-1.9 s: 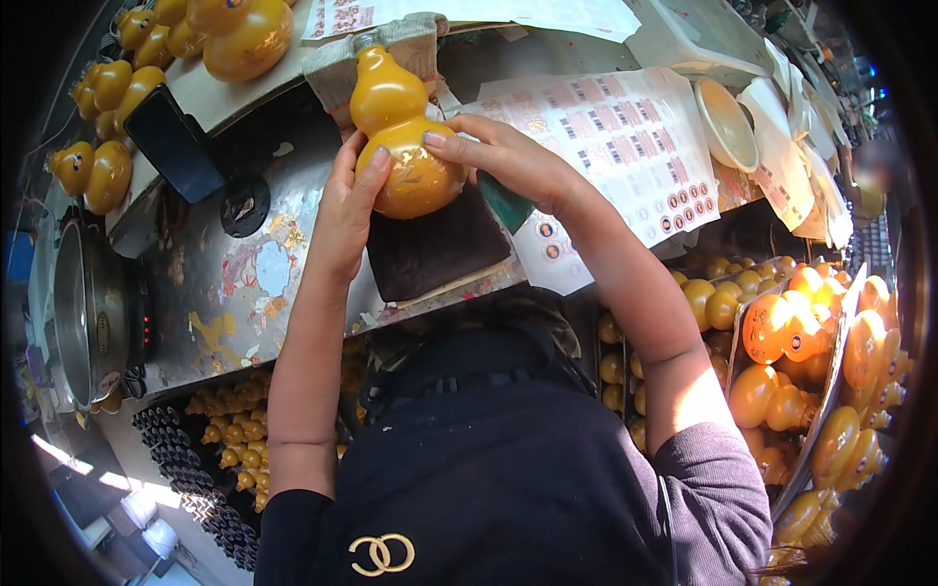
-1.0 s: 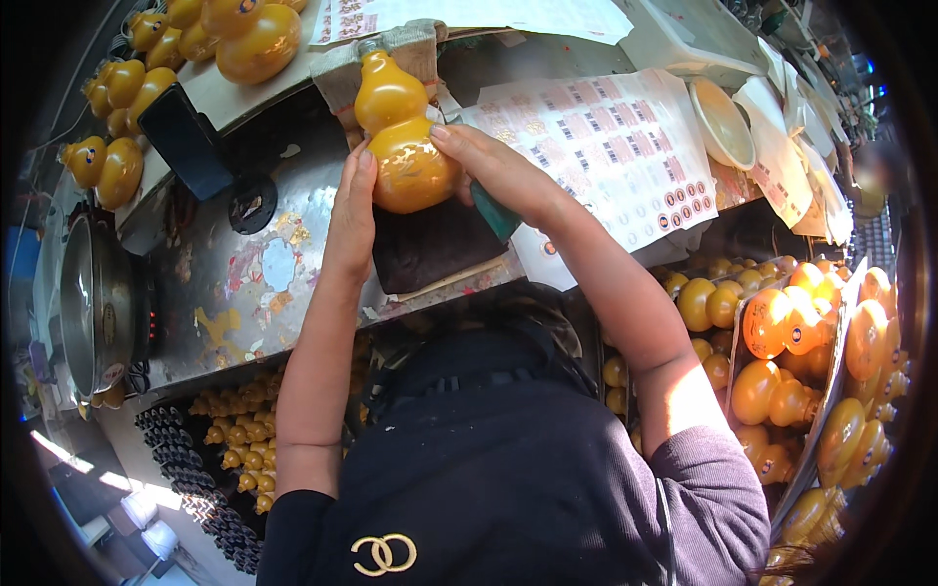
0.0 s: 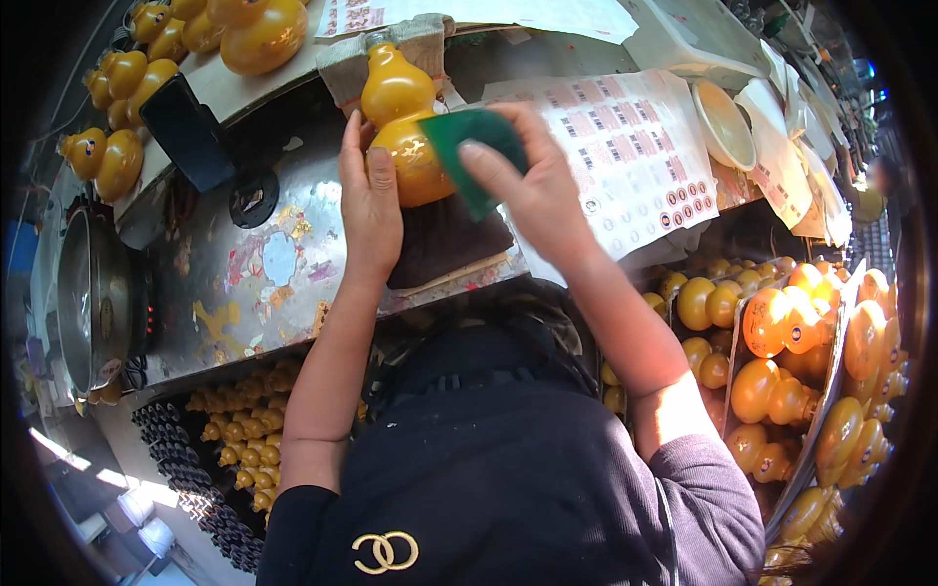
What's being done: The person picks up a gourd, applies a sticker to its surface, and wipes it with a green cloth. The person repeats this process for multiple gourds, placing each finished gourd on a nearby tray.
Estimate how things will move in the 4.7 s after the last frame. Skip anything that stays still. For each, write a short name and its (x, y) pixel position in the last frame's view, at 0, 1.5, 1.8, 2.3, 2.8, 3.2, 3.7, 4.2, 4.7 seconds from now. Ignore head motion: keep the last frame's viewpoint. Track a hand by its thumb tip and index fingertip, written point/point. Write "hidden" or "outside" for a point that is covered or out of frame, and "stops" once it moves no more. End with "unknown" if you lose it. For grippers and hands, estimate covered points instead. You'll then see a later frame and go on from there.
green plastic scraper: (472, 152) (448, 105) (442, 118) (434, 93) (478, 126) (485, 139) (394, 205) (408, 213) (410, 163)
left hand: (370, 143)/(364, 111) (389, 128)/(374, 114) (370, 126)/(374, 112) (354, 128)/(368, 114) (359, 140)/(378, 120) (358, 136)/(391, 121) (377, 130)/(398, 129) (383, 124)/(402, 124) (370, 128)/(395, 124)
right hand: (472, 154)/(480, 122) (441, 106)/(448, 84) (436, 126)/(437, 99) (427, 101)/(434, 67) (472, 118)/(484, 108) (486, 131)/(499, 121) (418, 233)/(380, 208) (442, 231)/(406, 218) (414, 175)/(402, 129)

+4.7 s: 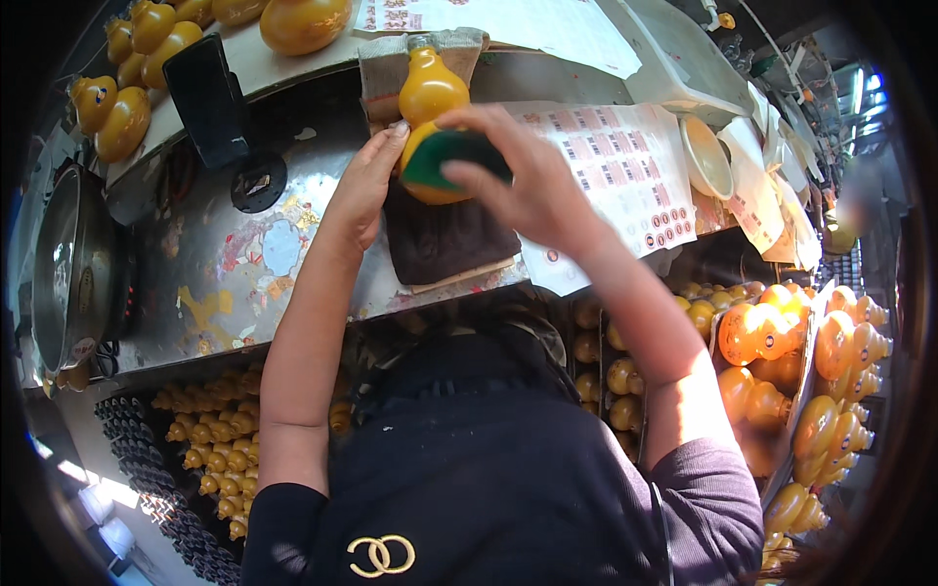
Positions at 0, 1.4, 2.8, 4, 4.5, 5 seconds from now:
yellow gourd-shaped bottle: (434, 119) (432, 135) (439, 127) (433, 141) stops
green plastic scraper: (451, 160) (481, 110) (642, 291) (504, 152) (513, 158) (510, 158)
round blue and red sticker: hidden hidden (656, 246) (434, 98) stops
left hand: (399, 125)/(419, 126) (394, 140)/(413, 132) (438, 200)/(402, 131) (434, 214)/(399, 139) (429, 91)/(425, 93) (423, 89)/(432, 86)
right hand: (453, 172)/(449, 127) (483, 109)/(487, 82) (660, 253)/(657, 255) (441, 95)/(454, 93) (453, 87)/(445, 99) (445, 90)/(436, 100)

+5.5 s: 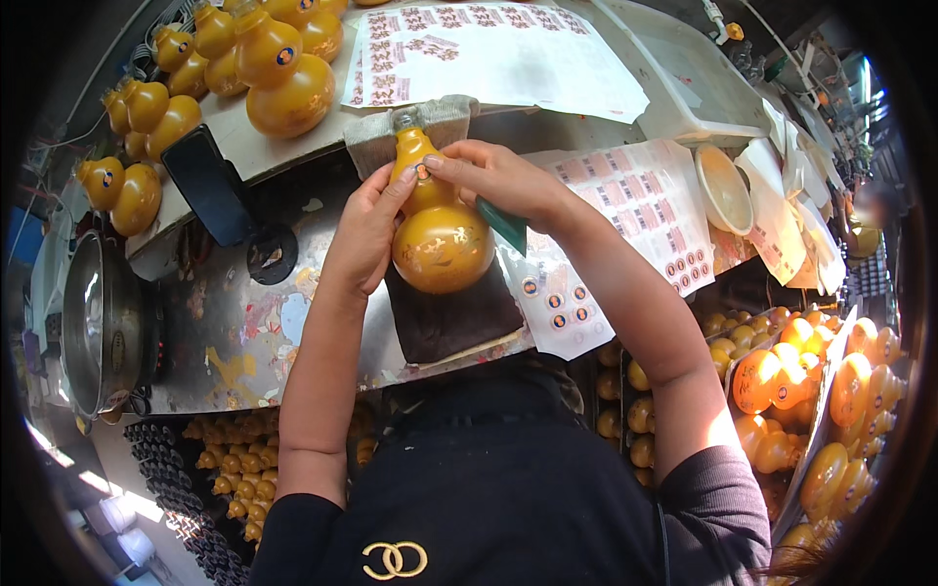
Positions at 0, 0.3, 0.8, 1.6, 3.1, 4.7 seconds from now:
green plastic scraper: (504, 226) (503, 224) (501, 227) (504, 233) (505, 238) (419, 131)
left hand: (411, 170)/(424, 161) (408, 168)/(426, 160) (414, 172)/(426, 161) (409, 174)/(423, 161) (405, 171)/(424, 161) (428, 184)/(433, 167)
right hand: (430, 168)/(430, 171) (427, 167)/(431, 175) (426, 165)/(431, 173) (429, 169)/(430, 174) (430, 179)/(431, 175) (418, 135)/(407, 107)

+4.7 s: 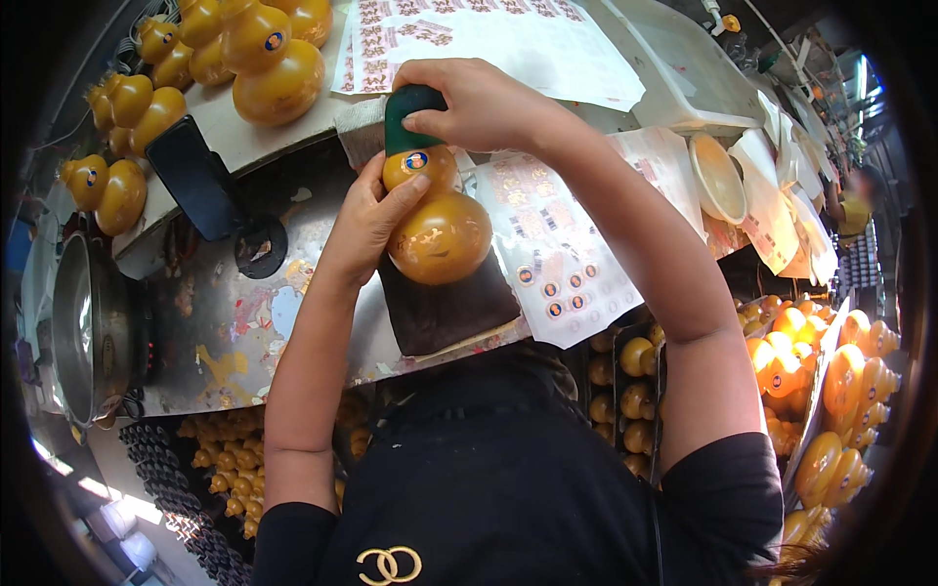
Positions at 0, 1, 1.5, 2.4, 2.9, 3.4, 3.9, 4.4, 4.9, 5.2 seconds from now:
green plastic scraper: (413, 117) (468, 126) (602, 302) (630, 344) (645, 340) (535, 288) (523, 253) (521, 286) (523, 294) (519, 297)
clear barcode decal: hidden hidden hidden hidden (643, 313) (436, 266) (438, 245) (433, 239) (431, 246) (434, 248)
left hand: (423, 171)/(426, 154) (385, 156)/(412, 149) (416, 271)/(380, 209) (426, 263)/(384, 204) (441, 267)/(393, 197) (425, 271)/(393, 197) (436, 276)/(385, 196) (413, 229)/(390, 188) (421, 247)/(387, 191) (422, 250)/(390, 192)
right hand: (412, 121)/(400, 92) (463, 135)/(465, 108) (605, 239)/(588, 274) (636, 296)/(634, 297) (652, 285)/(652, 287) (457, 243)/(463, 236) (465, 185)/(462, 183) (449, 234)/(452, 203) (449, 250)/(458, 212) (449, 254)/(459, 214)

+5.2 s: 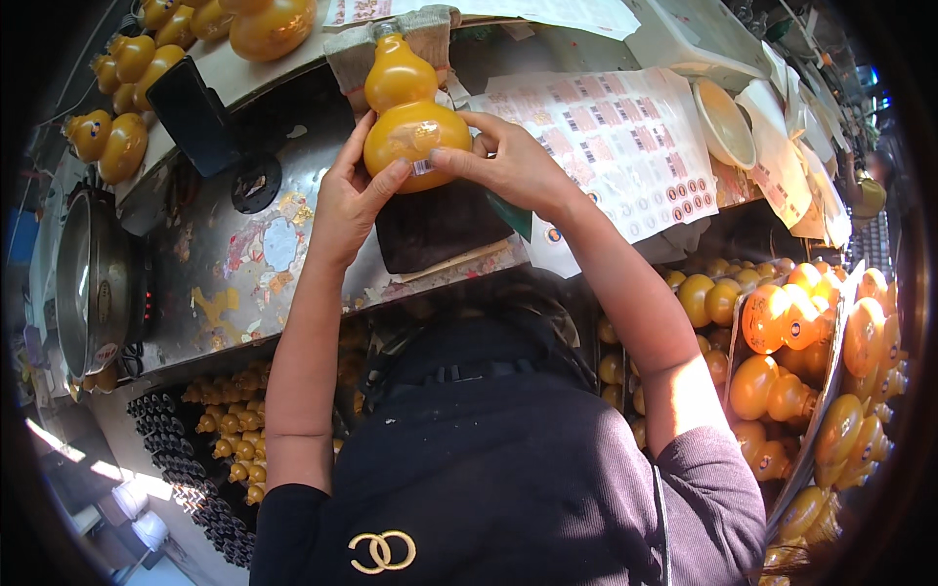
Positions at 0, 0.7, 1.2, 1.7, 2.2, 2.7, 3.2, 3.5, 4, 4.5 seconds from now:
green plastic scraper: (511, 214) (510, 217) (511, 154) (468, 180) (509, 170) (502, 206) (512, 191) (510, 194) (504, 201) (494, 221)
left hand: (407, 162)/(379, 115) (411, 168)/(379, 114) (406, 162)/(377, 115) (409, 165)/(381, 117) (402, 142)/(379, 109) (402, 136)/(386, 112) (403, 122)/(389, 106) (395, 121)/(389, 105) (397, 113)/(390, 104) (385, 126)/(381, 106)
right hand: (433, 162)/(449, 134) (434, 169)/(455, 132) (524, 116)/(494, 126) (463, 182)/(486, 162) (514, 118)/(503, 125) (442, 129)/(453, 133) (430, 119)/(445, 142) (433, 108)/(433, 141) (438, 104)/(436, 134) (445, 119)/(443, 130)

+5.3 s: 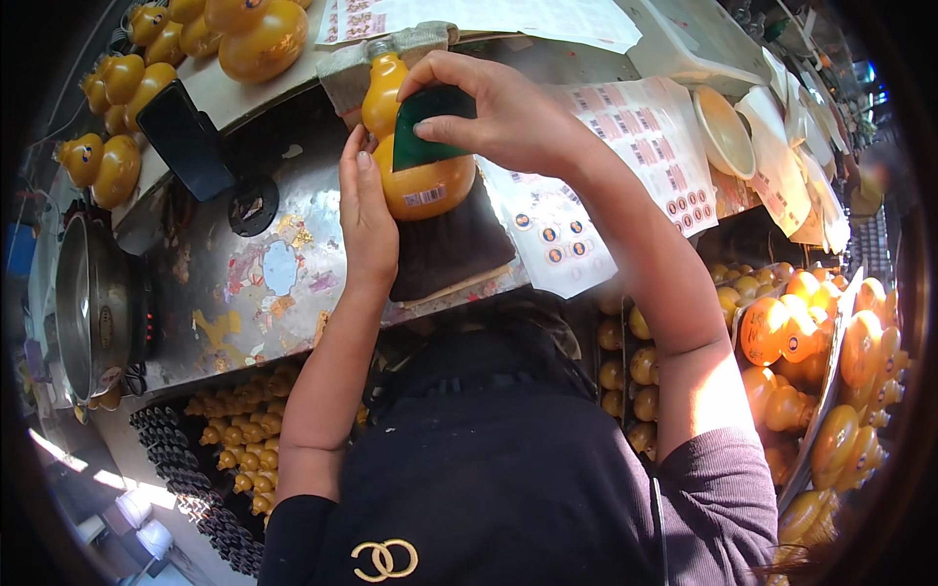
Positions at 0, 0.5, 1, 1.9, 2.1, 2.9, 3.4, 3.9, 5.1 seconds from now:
green plastic scraper: (431, 126) (439, 100) (429, 104) (417, 220) (401, 232) (497, 177) (394, 224) (404, 204) (498, 206)
clear barcode decal: (424, 193) (423, 191) (424, 192) (440, 186) (428, 189) (433, 186) stops
left hand: (361, 153)/(364, 127) (391, 134)/(372, 114) (373, 139)/(377, 119) (386, 164)/(374, 120) (375, 155)/(378, 117) (381, 156)/(372, 124) (379, 154)/(391, 123) (377, 157)/(388, 125) (436, 191)/(374, 120)
right hand: (427, 129)/(413, 93) (437, 104)/(434, 66) (432, 114)/(422, 80) (428, 247)/(414, 231) (413, 257)/(397, 239) (494, 166)/(517, 142) (400, 238)/(385, 219) (426, 235)/(392, 224) (497, 220)/(488, 197)

